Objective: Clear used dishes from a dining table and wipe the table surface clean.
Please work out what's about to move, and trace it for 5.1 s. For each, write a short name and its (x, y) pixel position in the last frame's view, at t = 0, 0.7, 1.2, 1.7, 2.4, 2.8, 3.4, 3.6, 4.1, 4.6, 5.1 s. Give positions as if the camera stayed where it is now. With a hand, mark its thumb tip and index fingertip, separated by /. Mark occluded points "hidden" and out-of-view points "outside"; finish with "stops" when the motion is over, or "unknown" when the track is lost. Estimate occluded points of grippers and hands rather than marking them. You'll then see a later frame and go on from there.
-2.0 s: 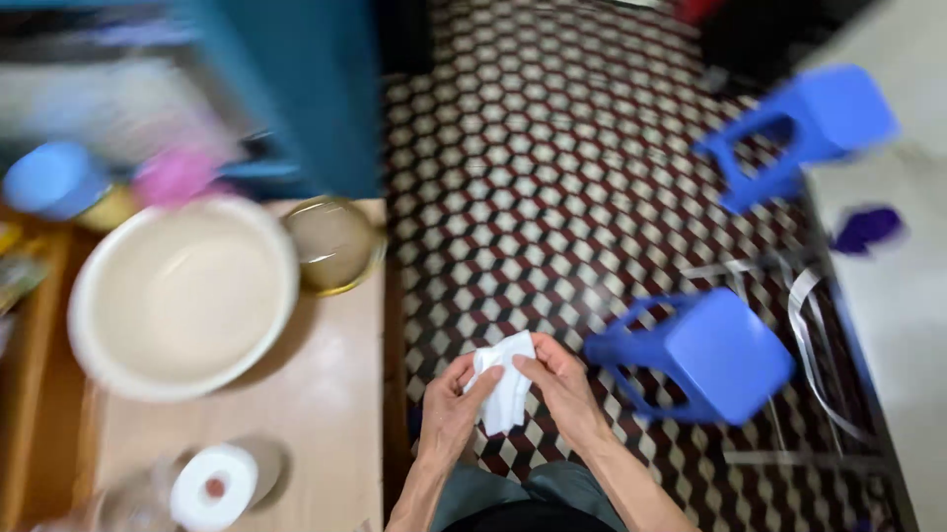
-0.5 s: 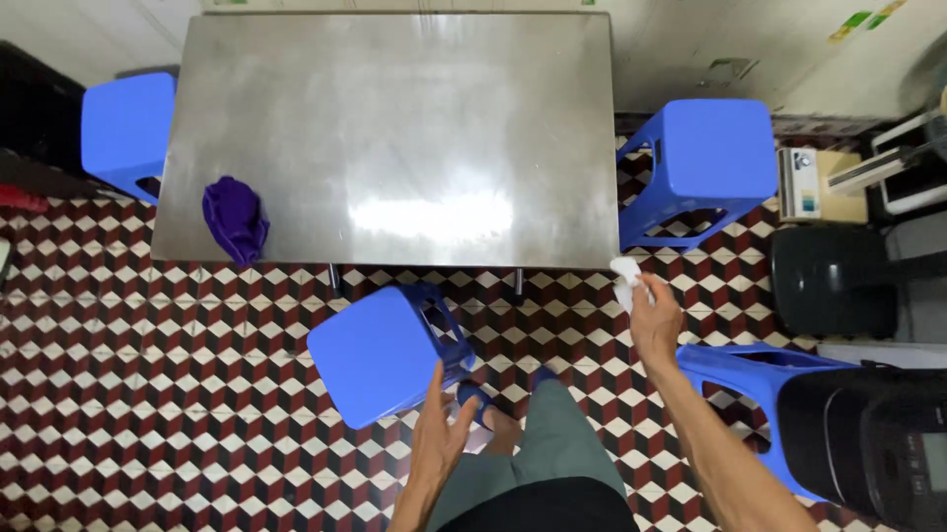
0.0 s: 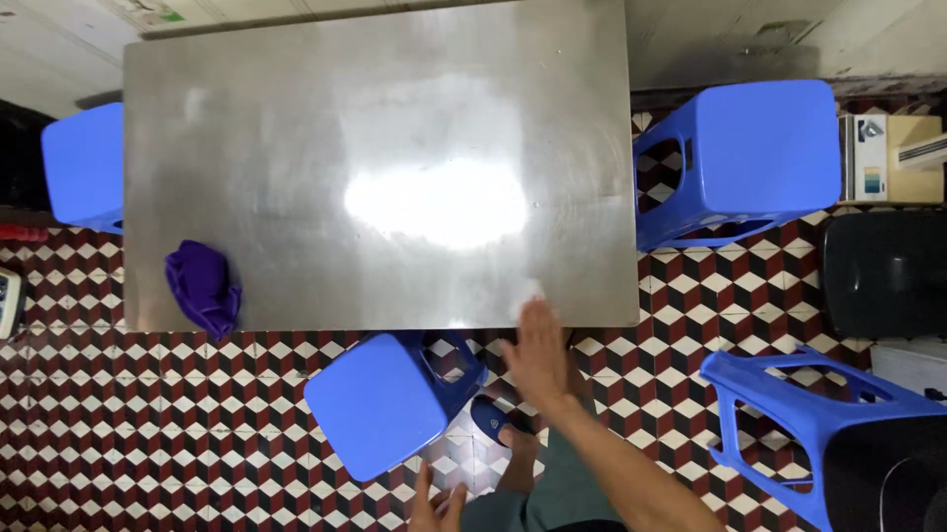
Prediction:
white paper tissue: (530, 297) (481, 287) (495, 256) (501, 246) (513, 194) (544, 212) (535, 203) (568, 192) (533, 70) (564, 38) (532, 31)
left hand: (462, 485)/(421, 459) (499, 410)/(467, 387) (496, 400)/(464, 385) (500, 384)/(470, 362) (513, 374)/(482, 357) (512, 378)/(482, 359) (532, 315)/(502, 302) (554, 266)/(527, 248) (563, 206)/(538, 161) (567, 209)/(537, 156) (571, 209)/(537, 156)
right hand: (501, 344)/(526, 304) (465, 330)/(487, 284) (474, 296)/(491, 255) (486, 285)/(502, 243) (490, 228)/(507, 189) (528, 249)/(539, 215) (534, 239)/(536, 209) (566, 217)/(565, 186) (532, 100)/(531, 71) (565, 74)/(562, 46) (537, 56)/(533, 29)

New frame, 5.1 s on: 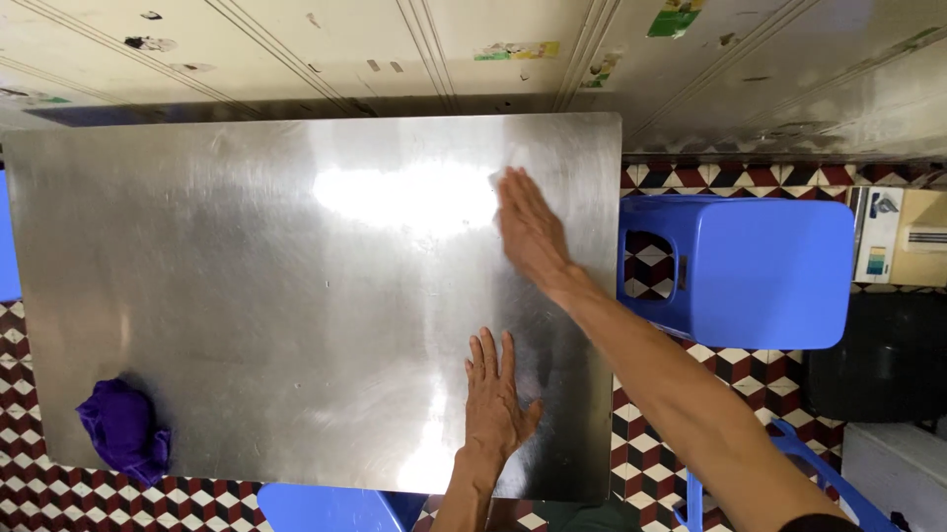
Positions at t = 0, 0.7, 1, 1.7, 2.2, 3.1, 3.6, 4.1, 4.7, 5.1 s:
white paper tissue: (503, 182) (611, 177) (471, 259) (436, 301) (324, 269) (304, 215) (350, 210) (378, 265) (261, 246) (151, 272)
left hand: (538, 407)/(503, 335) (539, 408)/(504, 337) (536, 410)/(503, 344) (459, 410)/(435, 363) (353, 370)/(300, 314) (327, 376)/(293, 311) (319, 379)/(295, 313) (320, 380)/(295, 311) (339, 376)/(312, 315) (342, 372)/(321, 321)
right hand: (508, 214)/(504, 178) (613, 192)/(612, 173) (487, 277)/(475, 264) (443, 320)/(431, 303) (332, 297)/(318, 277) (322, 257)/(303, 223) (366, 260)/(354, 226) (378, 308)/(370, 276) (264, 273)/(273, 249) (183, 293)/(147, 284)

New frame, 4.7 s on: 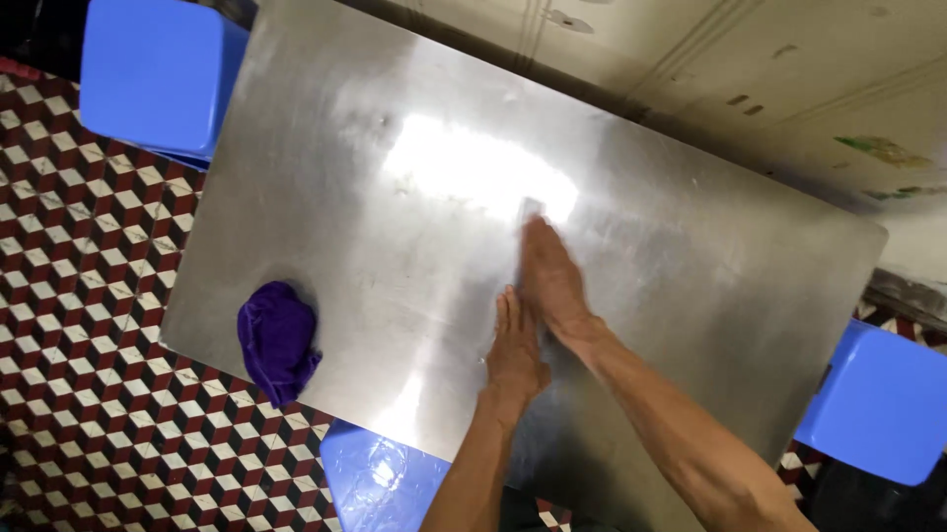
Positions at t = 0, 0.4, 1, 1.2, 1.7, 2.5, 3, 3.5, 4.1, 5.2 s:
white paper tissue: (531, 214) (389, 191) (803, 274) (753, 331) (856, 285) (705, 330) (606, 387) (552, 353) (500, 384) (393, 284)
left hand: (536, 366)/(527, 296) (536, 363)/(526, 304) (540, 362)/(526, 290) (544, 359)/(528, 287) (542, 364)/(530, 292) (524, 356)/(525, 290) (489, 369)/(500, 324) (284, 372)/(231, 336) (271, 357)/(243, 317) (263, 354)/(241, 315)
right hand: (529, 244)/(533, 221) (412, 225)/(377, 201) (789, 287)/(775, 285) (702, 352)/(709, 332) (819, 303)/(833, 285) (668, 382)/(676, 350) (559, 415)/(588, 394) (491, 375)/(520, 351) (458, 413)/(480, 389) (401, 333)/(385, 296)

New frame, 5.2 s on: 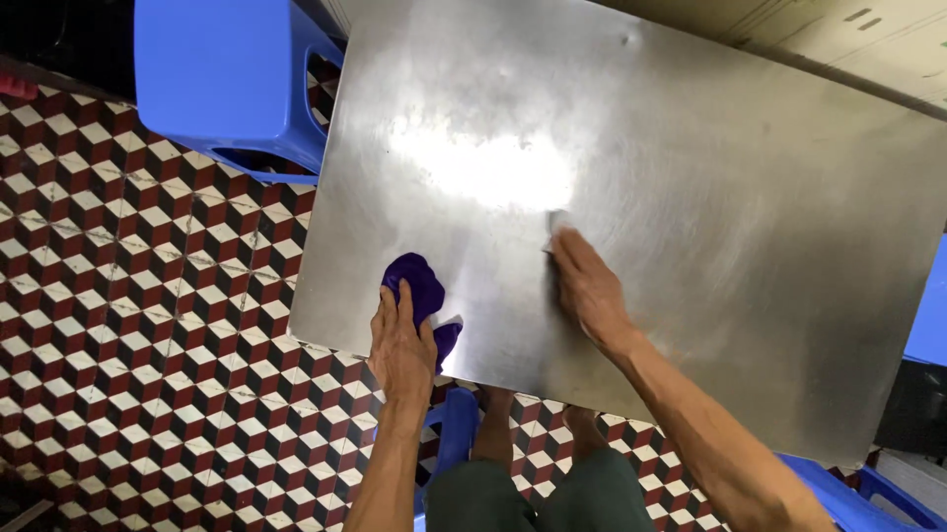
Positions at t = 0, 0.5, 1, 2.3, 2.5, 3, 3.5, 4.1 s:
white paper tissue: (558, 226) (489, 229) (425, 202) (681, 337) (787, 333) (736, 405) (884, 463) (897, 366)
purple cloth: (419, 303) (384, 323) (250, 399) (566, 320) (589, 323) (574, 318) (571, 315) (653, 338)
left hand: (428, 319)/(403, 282) (363, 337)/(342, 312) (246, 429)/(219, 408) (594, 343)/(567, 304) (612, 350)/(589, 309) (589, 359)/(570, 299) (584, 355)/(556, 293) (718, 410)/(716, 357)
right hand: (570, 276)/(553, 238) (492, 269)/(485, 232) (423, 252)/(426, 213) (659, 368)/(674, 340) (758, 355)/(772, 337) (715, 451)/(735, 417) (846, 469)/(869, 461) (873, 393)/(885, 370)

